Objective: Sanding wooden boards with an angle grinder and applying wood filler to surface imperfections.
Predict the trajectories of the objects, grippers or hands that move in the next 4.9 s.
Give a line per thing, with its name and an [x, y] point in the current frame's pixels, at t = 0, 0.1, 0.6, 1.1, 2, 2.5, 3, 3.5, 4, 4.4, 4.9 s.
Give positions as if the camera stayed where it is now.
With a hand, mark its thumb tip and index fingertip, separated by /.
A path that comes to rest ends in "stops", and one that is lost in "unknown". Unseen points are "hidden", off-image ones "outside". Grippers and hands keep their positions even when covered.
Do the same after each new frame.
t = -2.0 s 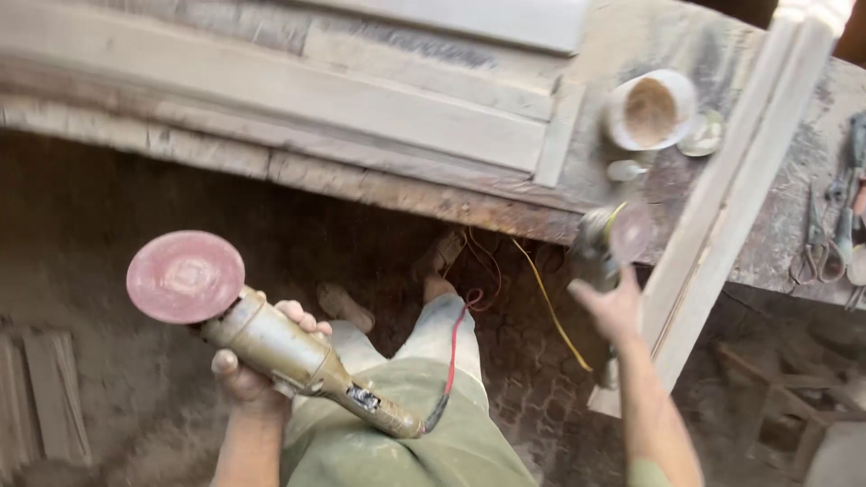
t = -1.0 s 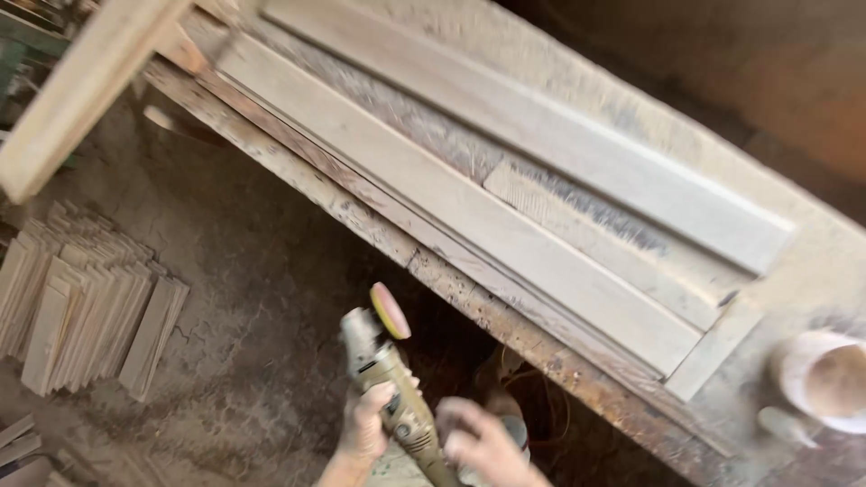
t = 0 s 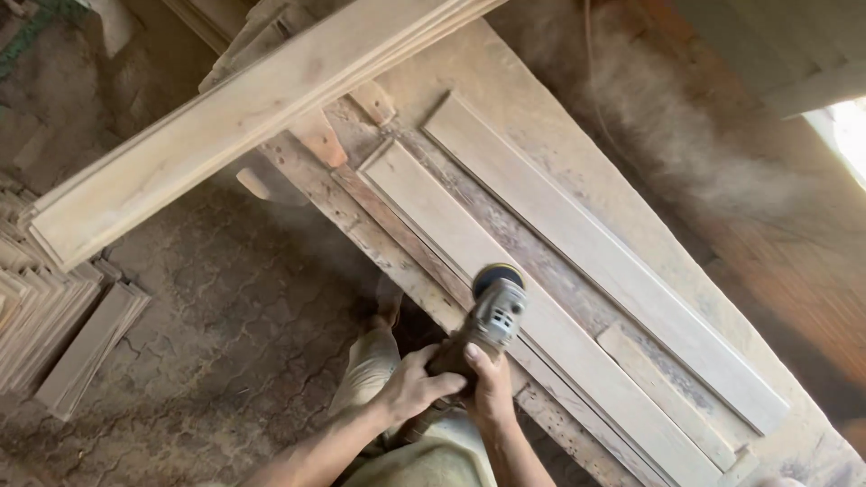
angle grinder with red cord: [476, 338] [440, 309] [379, 215] [593, 419] [406, 250] [482, 324] outside [567, 426] outside [485, 350] [386, 275]
left hand: [461, 386]/[463, 361] [425, 339]/[432, 324] [372, 225]/[377, 234] [584, 431]/[563, 416] [406, 257]/[393, 267] [455, 333]/[451, 325] outside [546, 449]/[542, 446] outside [481, 371]/[458, 358] [371, 289]/[379, 284]
right hand: [469, 352]/[464, 333] [433, 315]/[430, 303] [359, 208]/[371, 210] [596, 419]/[588, 404] [395, 251]/[400, 234] [493, 331]/[482, 316] outside [572, 444]/[568, 423] outside [477, 355]/[479, 343] [370, 268]/[381, 263]

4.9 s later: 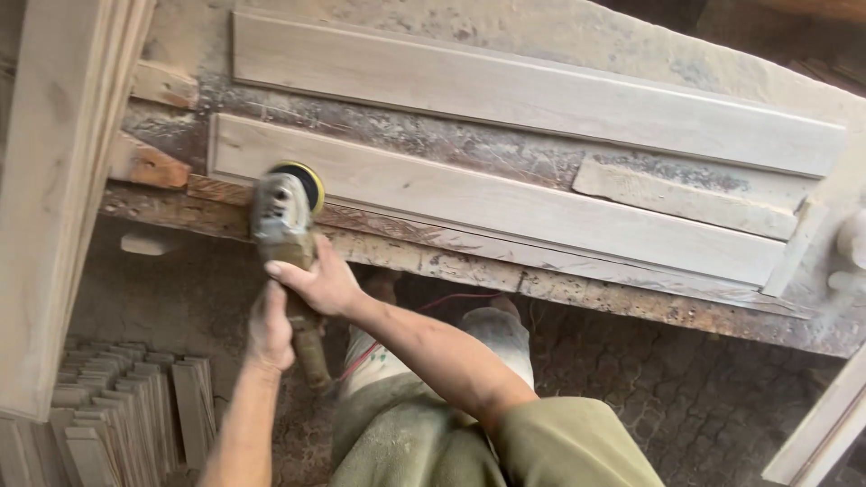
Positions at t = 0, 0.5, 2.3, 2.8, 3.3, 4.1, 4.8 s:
angle grinder with red cord: [290, 257] [639, 307] hidden hidden hidden [577, 466] [566, 458]
long pale wooden board: [494, 200] [494, 200] [501, 191] [321, 258] [92, 76] hidden hidden
long pale wooden board: [541, 95] [541, 95] [541, 95] [541, 95] [541, 95] [538, 145] [526, 111]
left hand: [276, 283]/[298, 267] [646, 334]/[626, 316] [574, 222]/[551, 194] [351, 253]/[337, 247] [43, 37]/[19, 52] [453, 159]/[429, 126] [473, 118]/[469, 109]
right hand: [254, 266]/[282, 247] [618, 319]/[613, 302] unknown

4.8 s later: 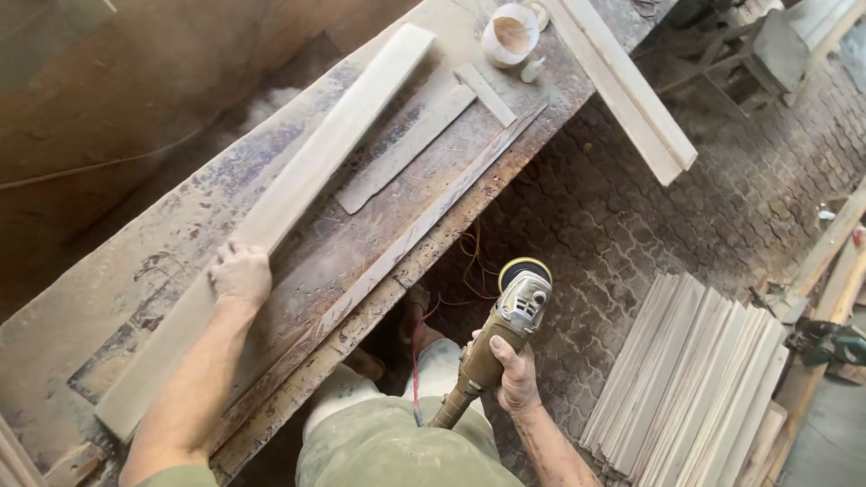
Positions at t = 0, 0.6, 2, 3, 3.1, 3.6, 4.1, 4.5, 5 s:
angle grinder with red cord: [498, 341] [502, 340] outside [506, 159] [478, 185] outside [378, 293] [506, 171] [333, 375]
long pale wooden board: [277, 216] [309, 278] [333, 273] stops
left hand: [250, 258]/[246, 256] [289, 354]/[264, 362] outside [514, 157]/[498, 172] [485, 186]/[475, 203] outside/[237, 482] [384, 308]/[389, 313] [511, 172]/[495, 184] [341, 395]/[347, 394]
right hand: [494, 343]/[485, 329] [502, 338]/[487, 330] outside [514, 143]/[498, 158] [480, 171]/[466, 191] outside [371, 298]/[369, 293] [510, 155]/[498, 170] [339, 384]/[330, 378]

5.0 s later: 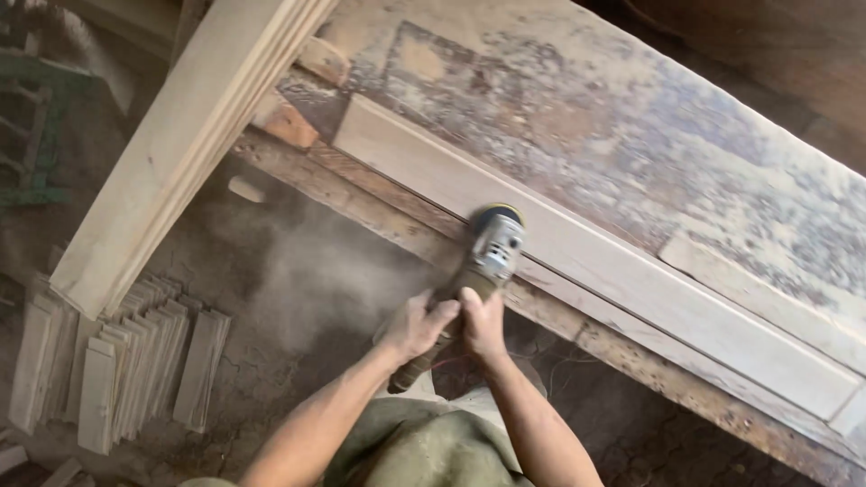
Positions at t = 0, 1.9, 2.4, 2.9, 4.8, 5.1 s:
angle grinder with red cord: [474, 284] outside outside [695, 471] [563, 466] outside
long pale wooden board: [582, 257] [573, 250] [505, 278] [256, 35] hidden [157, 149]
left hand: [464, 308]/[455, 304] [681, 296]/[653, 260] [601, 309]/[578, 279] [279, 44]/[264, 50] [526, 478]/[579, 444] outside
right hand: [464, 293]/[464, 278] outside unknown

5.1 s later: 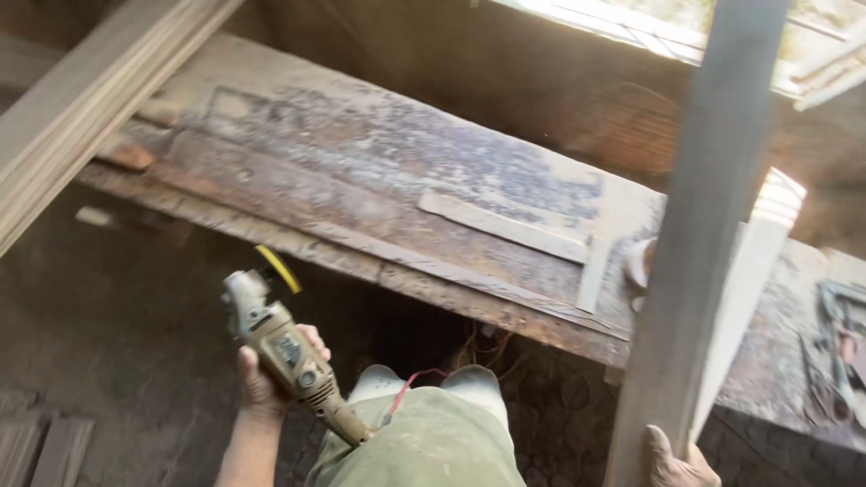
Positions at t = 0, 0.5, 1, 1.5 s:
angle grinder with red cord: [284, 352] [213, 391] [261, 370] [402, 263]
long pale wooden board: [701, 243] [340, 204] [372, 211] [376, 201]
left hand: [241, 358]/[304, 329] [165, 415]/[230, 368] [230, 381]/[265, 352] [398, 284]/[399, 269]
right hand: [651, 435]/[658, 429] [480, 262]/[509, 267] [475, 240]/[486, 229] [392, 269]/[394, 269]

